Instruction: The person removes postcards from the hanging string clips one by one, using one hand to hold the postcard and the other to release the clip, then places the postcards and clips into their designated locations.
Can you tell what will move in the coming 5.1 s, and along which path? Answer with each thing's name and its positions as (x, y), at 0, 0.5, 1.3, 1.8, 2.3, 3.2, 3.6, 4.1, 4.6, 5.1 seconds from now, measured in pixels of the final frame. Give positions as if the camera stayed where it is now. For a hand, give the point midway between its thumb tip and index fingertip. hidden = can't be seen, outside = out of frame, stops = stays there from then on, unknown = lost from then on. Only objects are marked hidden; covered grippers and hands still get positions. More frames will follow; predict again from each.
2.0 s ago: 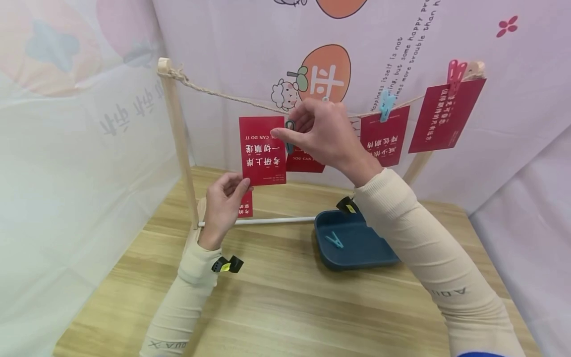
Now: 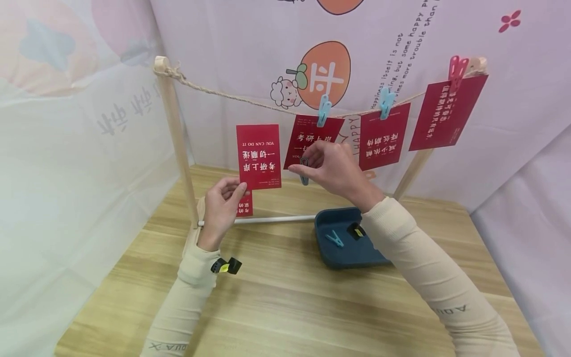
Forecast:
red postcard with white text: (259, 157) (260, 159) (266, 163) (268, 164) (268, 166) (272, 175) (271, 178) (271, 179) (272, 184) (272, 186)
dark teal clothespin: (304, 172) (308, 180) (321, 190) (327, 197) (333, 203) (343, 216) (350, 224) (356, 234) (358, 242) (357, 249)
left hand: (250, 182) (252, 184) (258, 186) (259, 188) (259, 188) (263, 194) stops
right hand: (304, 165) (308, 173) (320, 185) (326, 191) (332, 197) (343, 211) (349, 221) (352, 231) (353, 236) (353, 243)

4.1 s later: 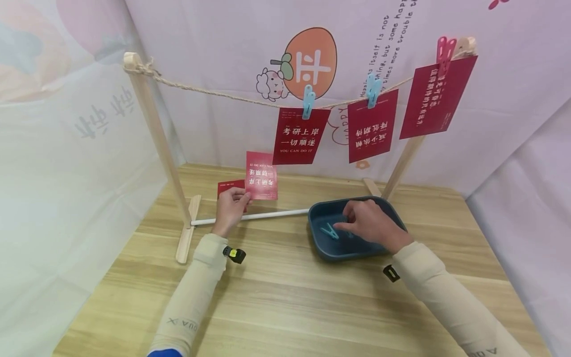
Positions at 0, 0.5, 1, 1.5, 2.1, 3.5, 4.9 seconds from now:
red postcard with white text: (261, 176) (263, 180) (263, 183) (263, 187) (262, 191) (263, 196) (264, 198)
dark teal clothespin: (349, 227) (352, 235) (351, 242) hidden hidden (347, 247) (348, 245)
left hand: (255, 193) (257, 193) (258, 194) (258, 196) (259, 201) (253, 210) (262, 192)
right hand: (345, 224) (347, 230) (347, 236) (347, 241) (348, 242) (346, 240) (345, 215)

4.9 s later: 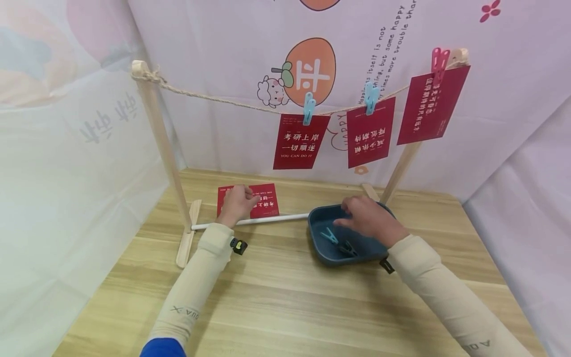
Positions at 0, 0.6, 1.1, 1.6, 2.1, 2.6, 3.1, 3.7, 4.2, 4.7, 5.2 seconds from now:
left hand: (262, 196) (267, 191) (268, 188) (274, 182) (280, 176) (282, 171) (283, 168) (284, 168) stops
right hand: (345, 219) (344, 215) (343, 206) (343, 199) (344, 195) (342, 191) (339, 187) (338, 175) (333, 156) (327, 137) (321, 125)

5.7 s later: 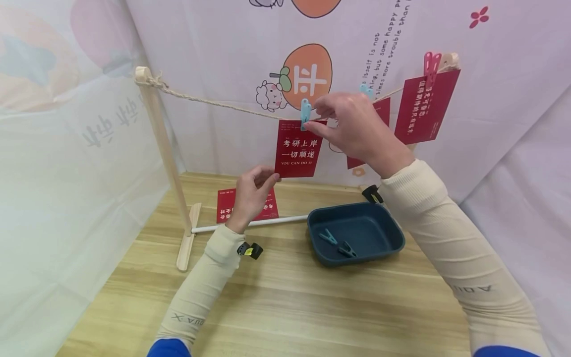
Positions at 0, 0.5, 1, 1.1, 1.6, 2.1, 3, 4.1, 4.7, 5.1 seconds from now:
light blue clothespin: (305, 114) (305, 114) (305, 115) (305, 114) (304, 114) (305, 114) (309, 105) (313, 109) (318, 127) (319, 136)
right hand: (314, 119) (309, 112) (307, 111) (307, 112) (310, 111) (309, 108) (313, 96) (317, 102) (322, 124) (324, 133)

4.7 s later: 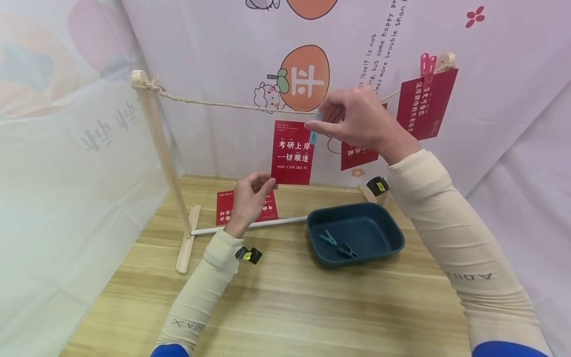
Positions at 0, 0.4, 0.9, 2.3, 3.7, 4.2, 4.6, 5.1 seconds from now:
red postcard with white text: (294, 153) (294, 153) (292, 155) (293, 158) (293, 164) (292, 169) (293, 172) (292, 175)
light blue clothespin: (316, 128) (318, 137) (319, 148) (326, 168) (333, 188) (334, 197) (336, 203) (340, 209)
left hand: (281, 178) (281, 179) (280, 180) (281, 182) (283, 187) (283, 189) (284, 192) (284, 195)
right hand: (320, 125) (322, 134) (322, 144) (329, 167) (334, 188) (335, 196) (338, 202) (341, 207)

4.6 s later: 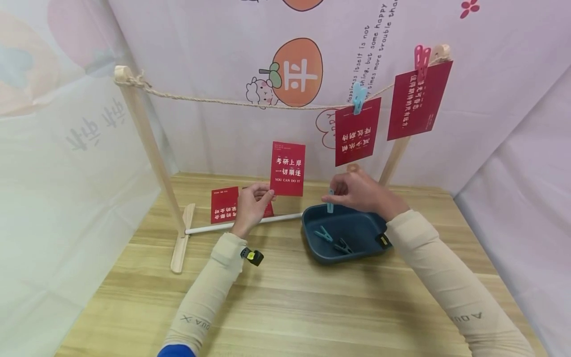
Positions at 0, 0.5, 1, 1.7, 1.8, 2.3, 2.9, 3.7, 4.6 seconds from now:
red postcard with white text: (287, 169) (287, 172) (283, 178) (285, 182) (285, 182) (284, 185) (285, 188) (287, 193) (288, 196)
light blue clothespin: (331, 200) (335, 206) (337, 212) (338, 218) (338, 219) (338, 223) (338, 227) (340, 232) (343, 241)
left hand: (279, 190) (279, 192) (277, 196) (278, 200) (278, 200) (279, 201) (281, 201) (283, 203) (283, 208)
right hand: (333, 199) (336, 204) (338, 211) (339, 216) (339, 217) (338, 220) (340, 224) (341, 227) (344, 236)

